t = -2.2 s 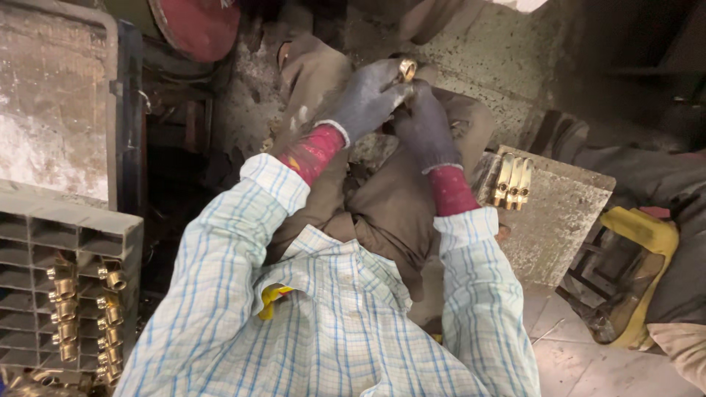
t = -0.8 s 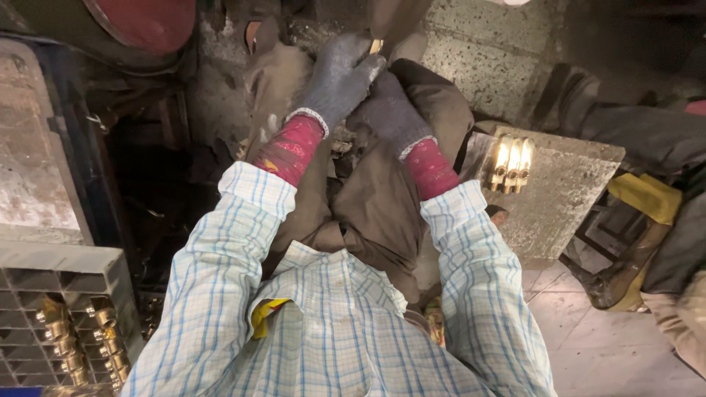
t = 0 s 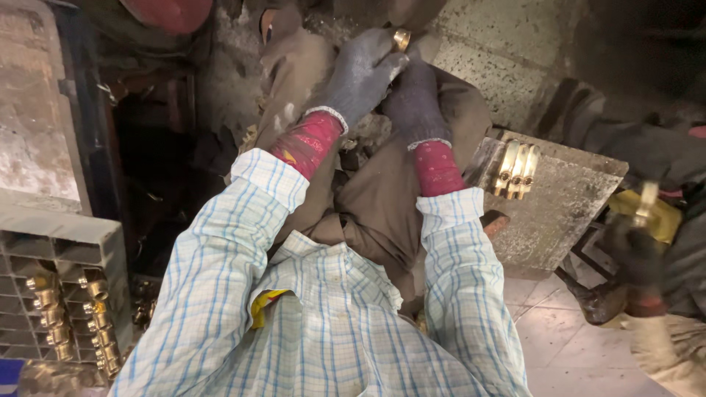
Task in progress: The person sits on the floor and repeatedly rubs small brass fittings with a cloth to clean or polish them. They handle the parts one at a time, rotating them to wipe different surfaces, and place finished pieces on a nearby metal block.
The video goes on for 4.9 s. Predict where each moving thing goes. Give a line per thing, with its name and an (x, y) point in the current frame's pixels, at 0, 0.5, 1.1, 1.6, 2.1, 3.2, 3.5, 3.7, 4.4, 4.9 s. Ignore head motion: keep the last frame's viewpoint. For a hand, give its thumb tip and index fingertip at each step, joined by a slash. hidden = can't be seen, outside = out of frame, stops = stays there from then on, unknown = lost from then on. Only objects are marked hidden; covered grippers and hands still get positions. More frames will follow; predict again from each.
brass tap fitting: (400, 42) (394, 50) (401, 36) (396, 31) (382, 58) (397, 80) (385, 83) (384, 65) (378, 47) (377, 54)
crumpled gray rag: hidden hidden hidden hidden (358, 67) (376, 67) (362, 77) (363, 88) (374, 88) (374, 89)
left hand: (401, 60)/(398, 44) (398, 54)/(398, 51) (399, 60)/(395, 28) (392, 48)/(385, 48) (361, 28)/(371, 25) (377, 31)/(392, 29) (381, 55)/(389, 43) (386, 67)/(392, 55) (389, 50)/(401, 45) (388, 48)/(398, 50)
right hand: (371, 75)/(379, 56) (370, 103)/(370, 68) (363, 74)/(356, 65) (368, 100)/(366, 78) (386, 68)/(367, 59) (373, 81)/(373, 73) (368, 90)/(373, 84) (363, 104)/(374, 81) (379, 87)/(387, 66) (372, 88)/(365, 71)

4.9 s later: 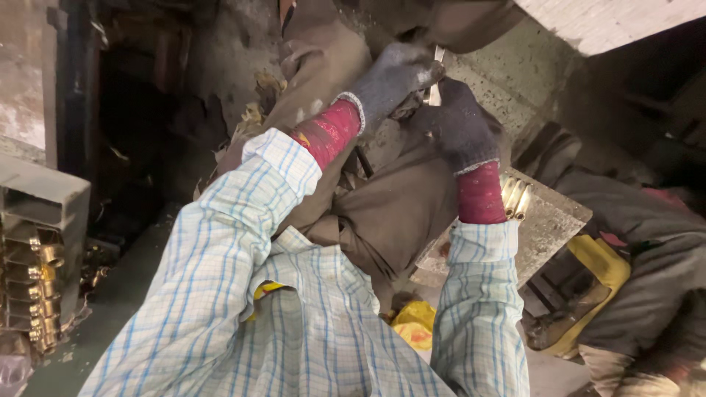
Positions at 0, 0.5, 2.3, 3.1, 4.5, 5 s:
brass tap fitting: (436, 77) (389, 120) hidden outside stops
brass tap fitting: (49, 251) (49, 251) hidden hidden outside outside
crumpled gray rag: (408, 105) (355, 170) hidden hidden hidden hidden
reddish-brown polishing compound bar: hidden hidden (473, 256) (514, 202) hidden hidden
left hand: (433, 69)/(440, 73) (387, 148)/(404, 100) outside (381, 116)/(376, 96) (12, 229)/outside outside
right hand: (411, 104)/(408, 87) (375, 150)/(401, 124) (491, 243)/(507, 255) (522, 216)/(527, 185) (467, 140)/(483, 128) (477, 165)/(489, 160)

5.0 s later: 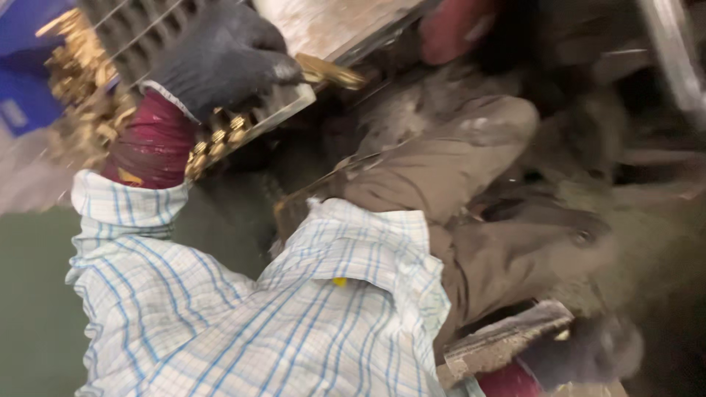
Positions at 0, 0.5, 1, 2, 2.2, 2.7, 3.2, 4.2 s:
brass tap fitting: (325, 72) (584, 244) (583, 244) (583, 250) (584, 248) (584, 258) (587, 253) (634, 213)
crumpled gray rag: hidden (559, 255) (557, 244) (547, 231) (552, 231) (551, 229) (558, 224) (591, 203)
left hand: (284, 67)/(283, 65) (558, 227)/(560, 218) (562, 228)/(563, 224) (552, 217)/(603, 223) (560, 216)/(609, 221) (562, 221)/(600, 225) (588, 208)/(621, 212) (614, 179)/(625, 188)
right hand: (600, 302)/(618, 303) (593, 286)/(618, 273) (581, 283)/(587, 276) (570, 287)/(614, 293) (573, 292)/(627, 301) (572, 298)/(608, 294) (543, 277)/(560, 277) (637, 237)/(663, 231)

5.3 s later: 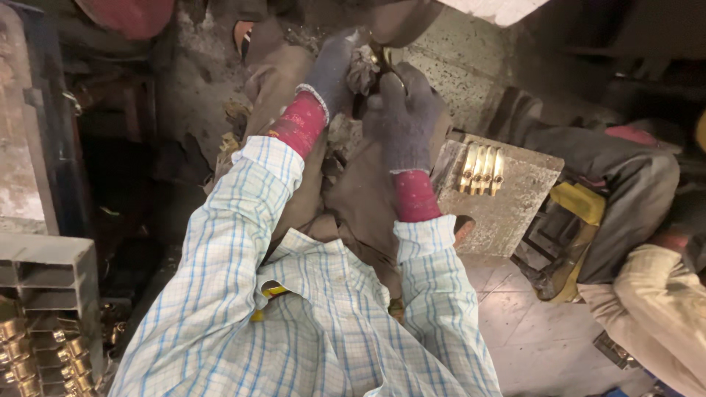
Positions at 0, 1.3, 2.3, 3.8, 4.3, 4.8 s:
brass tap fitting: (385, 60) (382, 176) (376, 57) (387, 113) (397, 59) (400, 60)
crumpled gray rag: (362, 74) (345, 162) (352, 73) (346, 116) (372, 78) (373, 78)
left hand: (361, 30)/(374, 36) (390, 138)/(415, 126) (350, 56)/(358, 45) (365, 72)/(380, 68) (365, 35)/(378, 41) (364, 32)/(377, 41)
right hand: (390, 75)/(395, 63) (342, 219)/(369, 202) (400, 99)/(398, 77) (390, 155)/(384, 147) (407, 77)/(406, 75) (405, 76)/(406, 64)

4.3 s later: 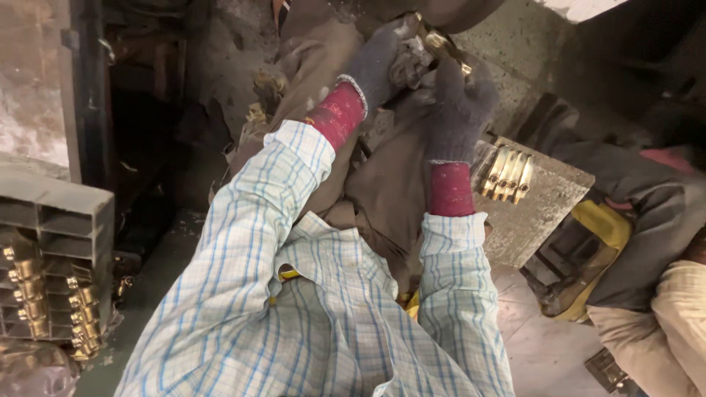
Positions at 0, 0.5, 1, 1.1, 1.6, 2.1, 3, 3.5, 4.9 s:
brass tap fitting: (440, 45) (443, 46) (443, 49) (442, 52) (409, 92) (441, 56) (412, 126) (409, 133) (453, 54)
crumpled gray rag: (409, 64) (410, 65) (412, 66) (409, 69) (370, 94) (406, 71) (368, 151) (370, 163) (408, 68)
left hand: (409, 19)/(421, 27) (408, 16)/(419, 27) (412, 25)/(422, 38) (409, 28)/(418, 39) (388, 44)/(405, 49) (406, 26)/(422, 37) (370, 124)/(382, 93) (374, 136)/(384, 99) (399, 29)/(413, 25)
right hand: (451, 62)/(449, 60) (448, 61)/(450, 50) (450, 63)/(453, 52) (448, 65)/(451, 55) (390, 136)/(403, 113) (441, 73)/(437, 64) (422, 144)/(430, 122) (428, 146)/(420, 144) (470, 60)/(469, 65)

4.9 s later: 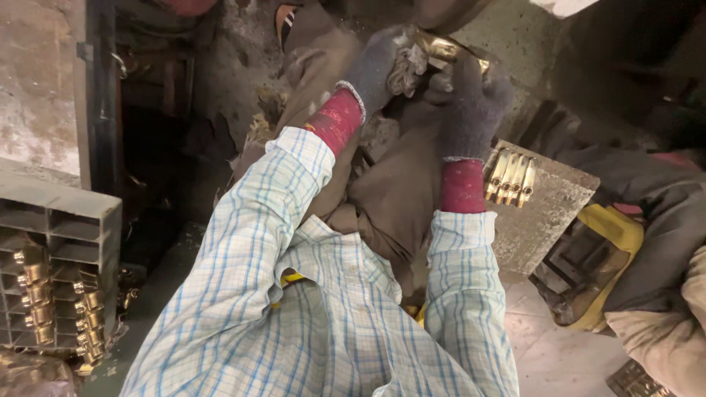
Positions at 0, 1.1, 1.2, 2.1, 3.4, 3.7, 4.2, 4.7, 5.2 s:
brass tap fitting: (450, 52) (445, 54) (451, 52) (415, 119) (414, 127) (413, 122) (447, 134) (411, 139) (429, 68)
crumpled gray rag: (407, 69) (403, 74) (409, 72) (370, 146) (367, 156) (366, 154) (370, 174) (373, 131) (397, 79)
left hand: (397, 33)/(410, 28) (401, 36)/(415, 36) (402, 37)/(411, 32) (374, 122)/(388, 87) (374, 126)/(393, 91) (369, 127)/(389, 90) (376, 160)/(396, 141) (394, 94)/(415, 87) (402, 34)/(415, 35)
right hand: (466, 54)/(466, 59) (462, 54)/(459, 52) (462, 53)/(460, 54) (435, 139)/(441, 109) (420, 141)/(426, 133) (417, 141)/(427, 132) (412, 162)/(422, 135) (390, 179)/(405, 138) (433, 94)/(435, 86)

